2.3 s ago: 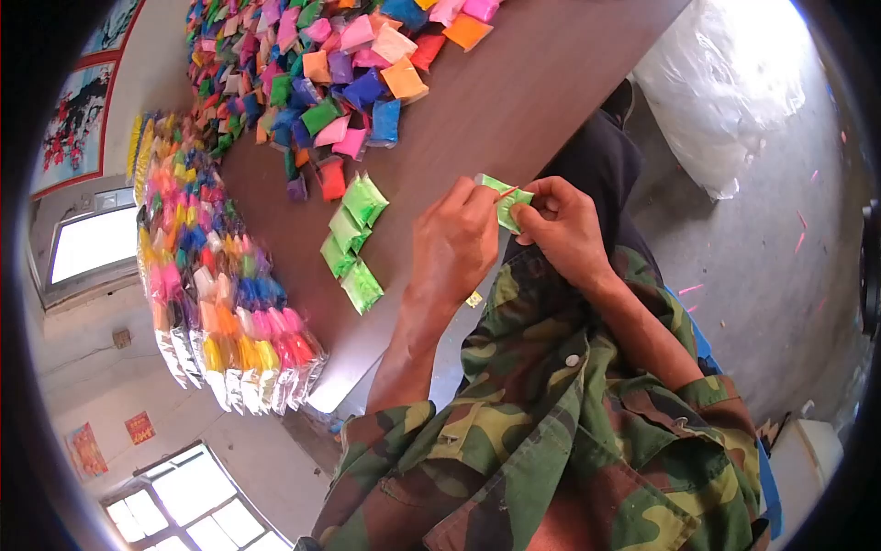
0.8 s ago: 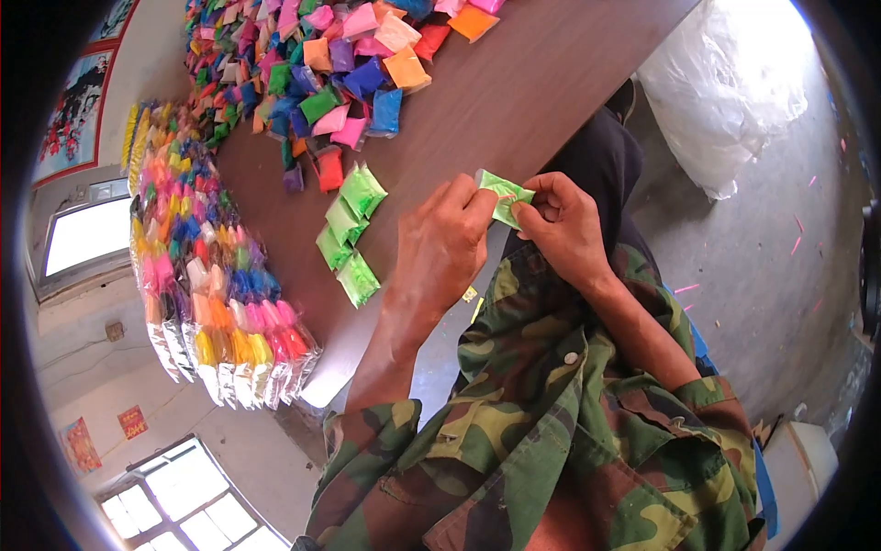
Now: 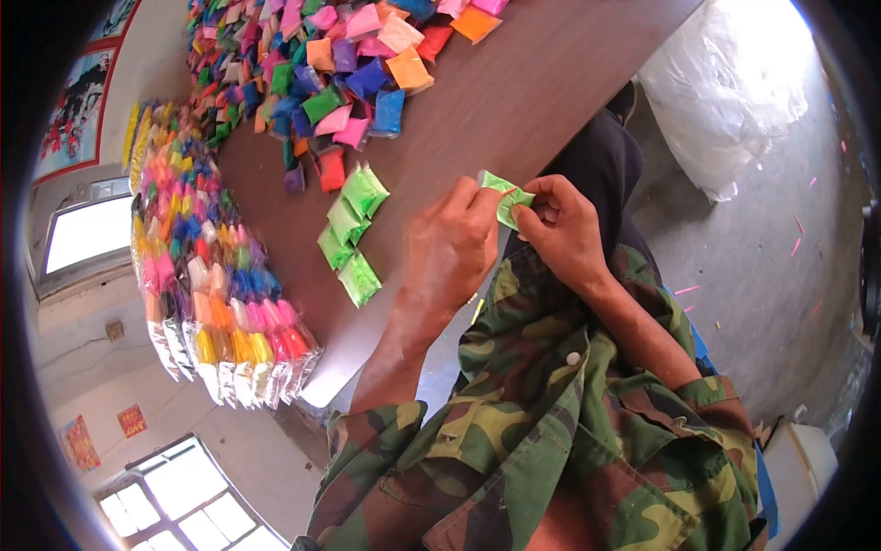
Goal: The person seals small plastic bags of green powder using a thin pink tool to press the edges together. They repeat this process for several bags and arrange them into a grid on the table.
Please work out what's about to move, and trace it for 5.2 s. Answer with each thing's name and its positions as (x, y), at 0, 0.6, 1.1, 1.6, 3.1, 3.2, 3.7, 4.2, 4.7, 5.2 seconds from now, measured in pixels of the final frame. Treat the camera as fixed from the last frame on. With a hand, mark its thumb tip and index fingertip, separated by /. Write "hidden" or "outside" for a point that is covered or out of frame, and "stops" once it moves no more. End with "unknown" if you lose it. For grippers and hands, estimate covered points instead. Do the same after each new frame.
small bag of green powder: (507, 198) (500, 212) (497, 204) (489, 200) (468, 212) (469, 211) (470, 213) (471, 212) (472, 205) (462, 203)
thin pink tool: (505, 194) (493, 177) (479, 181) (451, 189) (439, 192) (450, 196) (465, 196) (464, 175) (437, 183) (449, 190)
left hand: (489, 209)/(488, 207) (481, 200)/(478, 198) (460, 201)/(461, 193) (446, 200)/(445, 186) (432, 206)/(432, 198) (440, 213)/(441, 204) (452, 211)/(453, 202) (450, 189)/(458, 173) (428, 198)/(427, 190) (437, 200)/(436, 196)
right hand: (515, 207)/(522, 195) (513, 222)/(517, 206) (517, 204)/(526, 189) (513, 201)/(519, 195) (490, 245)/(469, 215) (493, 243)/(470, 215) (493, 242)/(470, 214) (492, 241)/(470, 215) (492, 240)/(473, 212) (479, 235)/(466, 209)

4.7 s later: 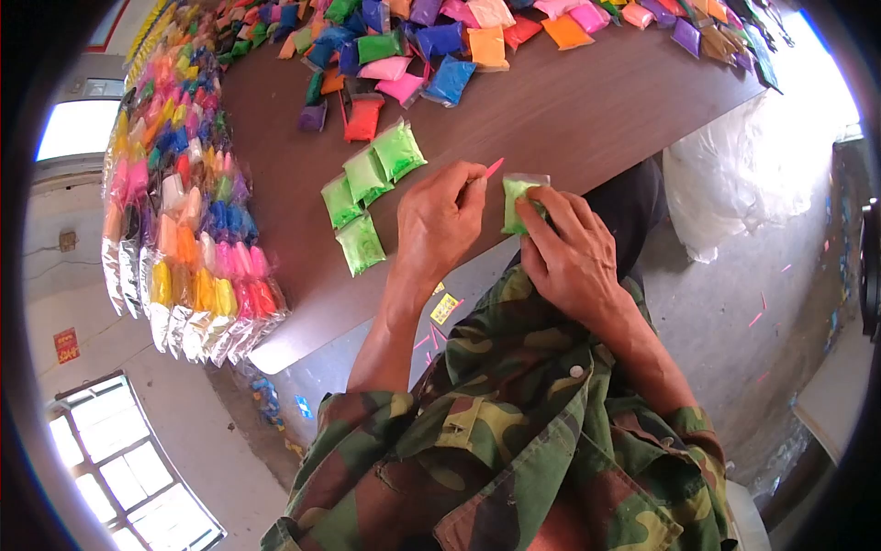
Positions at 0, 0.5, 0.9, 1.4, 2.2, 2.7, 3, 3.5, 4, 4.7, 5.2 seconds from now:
thin pink tool: (493, 168) (500, 179) (498, 194) (476, 192) (471, 196) (495, 209) (478, 193) (485, 202) (489, 199) (481, 194) (509, 194)
left hand: (479, 180)/(479, 172) (484, 185)/(483, 181) (488, 206)/(487, 199) (470, 210)/(469, 206) (468, 215)/(466, 212) (483, 218)/(481, 218) (471, 208)/(470, 207) (477, 218)/(474, 217) (483, 214)/(479, 212) (470, 211)/(468, 209) (499, 205)/(494, 205)
right hand: (529, 242)/(524, 209) (519, 233)/(519, 204) (521, 228)/(520, 204) (521, 220)/(518, 199) (519, 218)/(520, 201) (517, 217)/(523, 204) (515, 218)/(523, 205) (520, 219)/(526, 203) (522, 225)/(524, 207) (524, 223)/(525, 207) (544, 228)/(538, 202)

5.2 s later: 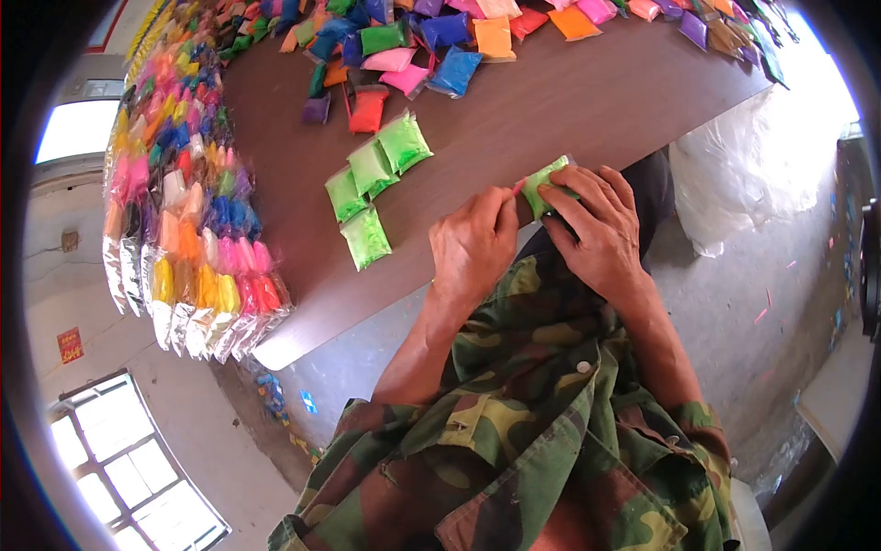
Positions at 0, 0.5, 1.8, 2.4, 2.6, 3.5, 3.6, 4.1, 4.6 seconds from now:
small bag of green powder: (542, 186) (544, 187) (551, 218) (546, 222) (549, 221) (700, 220) (725, 228) (709, 227) (706, 231)
thin pink tool: (518, 186) (507, 178) (553, 208) (538, 185) (551, 198) (633, 222) (660, 224) (629, 222) (551, 162)
left hand: (507, 197)/(502, 197) (501, 194)/(497, 194) (543, 218)/(542, 210) (526, 198)/(526, 195) (530, 201)/(528, 195) (620, 227)/(611, 226) (651, 235)/(642, 231) (623, 229)/(623, 226) (550, 174)/(540, 174)
right hand: (553, 221)/(547, 194) (551, 222)/(549, 199) (559, 212)/(564, 203) (561, 211)/(565, 206) (562, 212)/(567, 206) (723, 223)/(715, 213) (744, 237)/(737, 223) (728, 232)/(723, 222) (725, 237)/(719, 224)

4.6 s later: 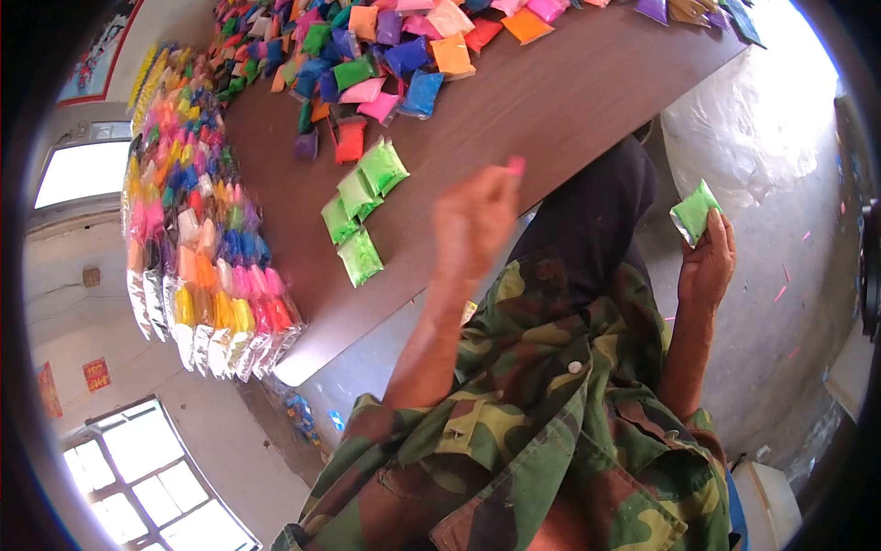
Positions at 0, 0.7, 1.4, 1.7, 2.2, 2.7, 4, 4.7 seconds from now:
small bag of green powder: (695, 212) (699, 203) (466, 238) (398, 245) (381, 228) stops
thin pink tool: (516, 167) (620, 224) (315, 217) (301, 257) (308, 253) (308, 252) (303, 261) (301, 251)
left hand: (516, 178)/(508, 179) (608, 234)/(604, 233) (316, 228)/(316, 218) (306, 264)/(302, 260) (309, 264)/(308, 259) (308, 262)/(307, 258) (302, 267)/(302, 265) (302, 249)/(304, 250)
right hand: (716, 215)/(708, 203) (720, 209)/(717, 198) (491, 250)/(477, 235) (424, 257)/(401, 252) (412, 248)/(395, 240) (415, 251)/(397, 245) (702, 20)/(700, 14) outside

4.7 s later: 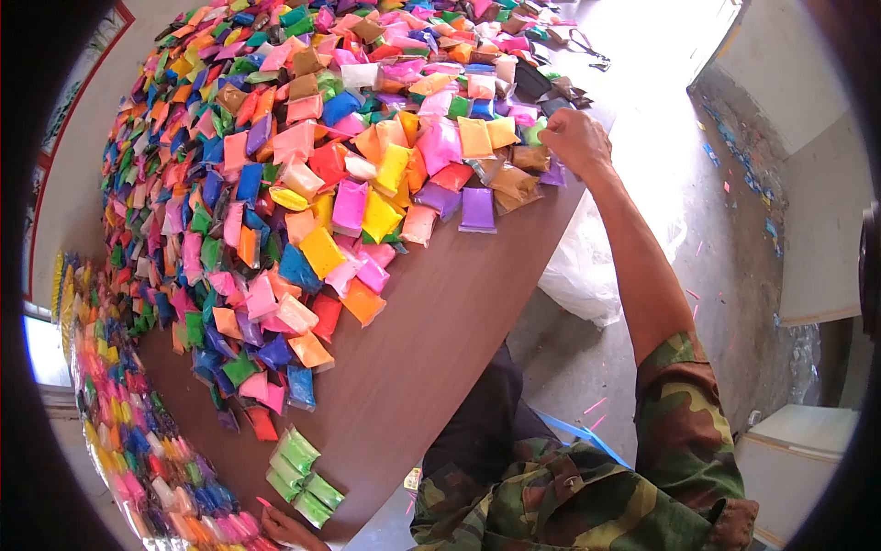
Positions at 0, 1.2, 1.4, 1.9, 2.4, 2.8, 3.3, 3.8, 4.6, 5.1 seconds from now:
small bag of green powder: (535, 134) (356, 462) (355, 475) (350, 478) (353, 467) (353, 468) (350, 469) (349, 467) (351, 470) (354, 476)
right hand: (546, 136)/(551, 131) (367, 447)/(359, 422) (366, 459)/(358, 447) (387, 478)/(363, 459) (394, 468)/(373, 447) (392, 467)/(370, 447) (395, 470)/(367, 455) (387, 464)/(364, 451) (388, 470)/(364, 457) (392, 477)/(373, 463)

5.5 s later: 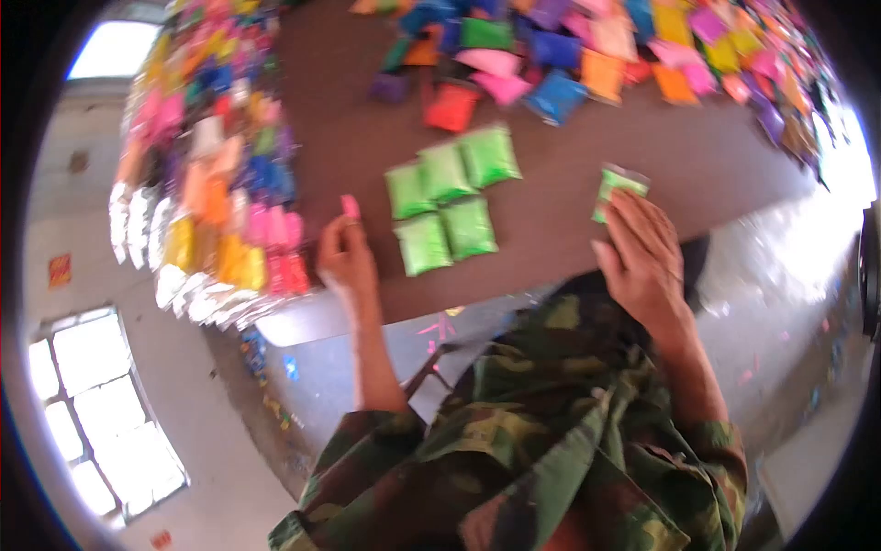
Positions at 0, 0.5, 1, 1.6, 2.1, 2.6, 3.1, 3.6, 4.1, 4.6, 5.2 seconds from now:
thin pink tool: (350, 207) (351, 206) (348, 207) (344, 209) (597, 238) (619, 227) (634, 235) (600, 214) (606, 222) (600, 239) (564, 293)
small bag of green powder: (618, 193) (615, 196) (637, 190) (638, 189) (613, 247) (613, 246) (613, 260) (615, 248) stops
left hand: (348, 220)/(346, 217) (348, 219)/(348, 215) (348, 220)/(345, 214) (342, 218)/(343, 214) (584, 246)/(585, 237) (605, 227)/(604, 224) (622, 232)/(620, 227) (586, 213)/(580, 210) (591, 226)/(587, 223) (588, 240)/(580, 237) (546, 300)/(553, 293)
right hand: (605, 246)/(608, 208) (617, 233)/(610, 198) (638, 220)/(638, 197) (633, 221)/(644, 193) (615, 277)/(618, 257) (612, 275)/(615, 261) (614, 279)/(620, 262) (615, 280)/(621, 264) (614, 280)/(618, 266) (613, 279)/(618, 264) (613, 280)/(619, 258)

